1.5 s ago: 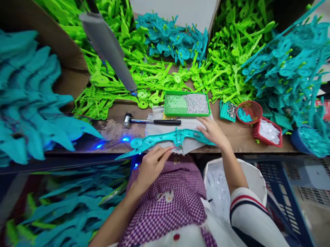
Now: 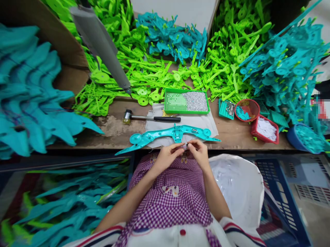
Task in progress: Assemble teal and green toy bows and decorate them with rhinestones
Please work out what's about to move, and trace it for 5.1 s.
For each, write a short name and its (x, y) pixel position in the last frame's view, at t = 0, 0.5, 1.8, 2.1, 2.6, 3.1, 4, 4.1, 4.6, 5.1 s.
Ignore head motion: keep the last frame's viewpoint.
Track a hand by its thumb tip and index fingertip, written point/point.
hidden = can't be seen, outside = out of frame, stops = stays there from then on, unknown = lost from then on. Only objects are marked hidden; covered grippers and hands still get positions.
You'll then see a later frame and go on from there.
thin LED light wire: (185, 145) (174, 150) (156, 154) (167, 156) (172, 157) (182, 124) (194, 131) (195, 131) (190, 130) (195, 133)
left hand: (183, 150)/(184, 145) (138, 168)/(141, 164) (162, 154)/(163, 154) (162, 152)/(160, 154) (168, 155)/(167, 156) (178, 130)/(175, 123) (171, 143)/(173, 138) (165, 138)/(169, 138) (174, 135)/(171, 131) (174, 133)/(172, 128)
right hand: (190, 144)/(189, 142) (210, 133)/(210, 134) (156, 153)/(148, 131) (165, 155)/(164, 156) (170, 158)/(166, 150) (183, 129)/(182, 130) (189, 129)/(187, 130) (189, 129)/(188, 129) (188, 131)/(186, 130) (192, 137)/(193, 138)

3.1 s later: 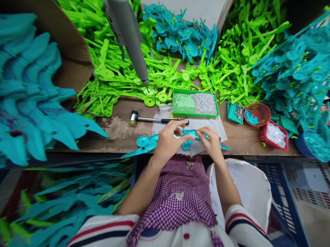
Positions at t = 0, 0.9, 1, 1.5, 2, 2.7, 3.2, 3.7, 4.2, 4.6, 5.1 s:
thin LED light wire: (192, 129) (203, 135) (204, 135) (200, 134) (204, 137) (196, 140) (193, 140) (189, 140) (183, 138) stops
left hand: (191, 138)/(187, 129) (181, 150)/(182, 143) (175, 145)/(179, 144) (184, 142)/(181, 137) (184, 139)/(181, 133) (185, 140)/(186, 136) (188, 143)/(188, 138) (188, 143)/(187, 143) (180, 139)/(179, 140) (181, 140)/(182, 139) (175, 135)/(173, 136)
right hand: (195, 135)/(193, 136) (199, 134)/(196, 135) (199, 134)/(197, 135) (198, 136)/(195, 136) (202, 143)/(203, 144) (196, 142)/(197, 145) (194, 142)/(195, 143) (191, 139)/(190, 139) (190, 137)/(191, 138) (188, 136)/(189, 136) (192, 137)/(189, 135)

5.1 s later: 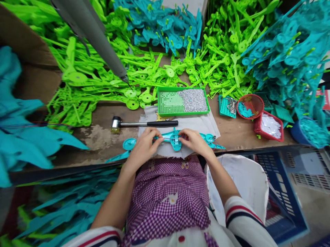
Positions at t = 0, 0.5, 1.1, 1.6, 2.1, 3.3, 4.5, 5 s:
thin LED light wire: (170, 138) (169, 140) (167, 139) (149, 135) (145, 138) (105, 153) (126, 147) (123, 148)
left hand: (163, 139)/(162, 139) (159, 140)/(158, 140) (158, 141)/(156, 141) (124, 138)/(119, 136) (122, 145)/(120, 142) (86, 142)/(87, 156) (134, 154)/(133, 147) (93, 156)/(98, 147)
right hand: (181, 138)/(178, 137) (180, 141)/(178, 143) (182, 144)/(179, 145) (198, 138)/(195, 136) (206, 138)/(205, 138) (184, 130)/(182, 130) (137, 159)/(130, 144) (147, 148)/(148, 149)

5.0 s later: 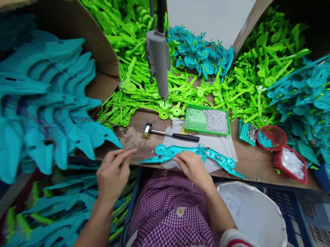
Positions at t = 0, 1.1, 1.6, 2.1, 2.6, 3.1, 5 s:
teal toy bow half: (201, 154) (201, 152) (202, 150) (200, 149) (198, 150) (205, 148) (203, 146)
thin LED light wire: (155, 154) (170, 146) hidden hidden hidden hidden hidden
left hand: (131, 157)/(135, 149) (147, 113)/(149, 109) unknown
right hand: (176, 159)/(174, 160) (190, 157)/(184, 151) (196, 157)/(190, 152) (194, 153)/(188, 149) (192, 154)/(186, 151) (198, 153)/(193, 151) (200, 149)/(194, 145)

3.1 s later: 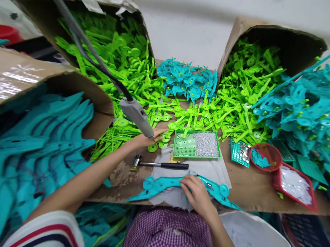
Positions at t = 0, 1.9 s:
right hand: (183, 188)/(178, 185) (187, 181)/(181, 177)

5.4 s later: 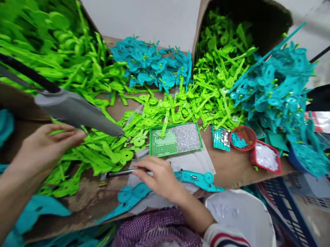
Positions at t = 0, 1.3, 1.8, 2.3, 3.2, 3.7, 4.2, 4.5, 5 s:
green plastic bow limb: hidden hidden hidden hidden hidden hidden (133, 212) (145, 203) (154, 200)
right hand: (131, 173)/(129, 166) (216, 146)/(217, 142) (181, 168)/(180, 165) (173, 177)/(169, 175) (150, 182)/(145, 181) (141, 200)/(133, 179) (141, 217)/(136, 203) (157, 210)/(153, 197) (161, 209)/(158, 192)

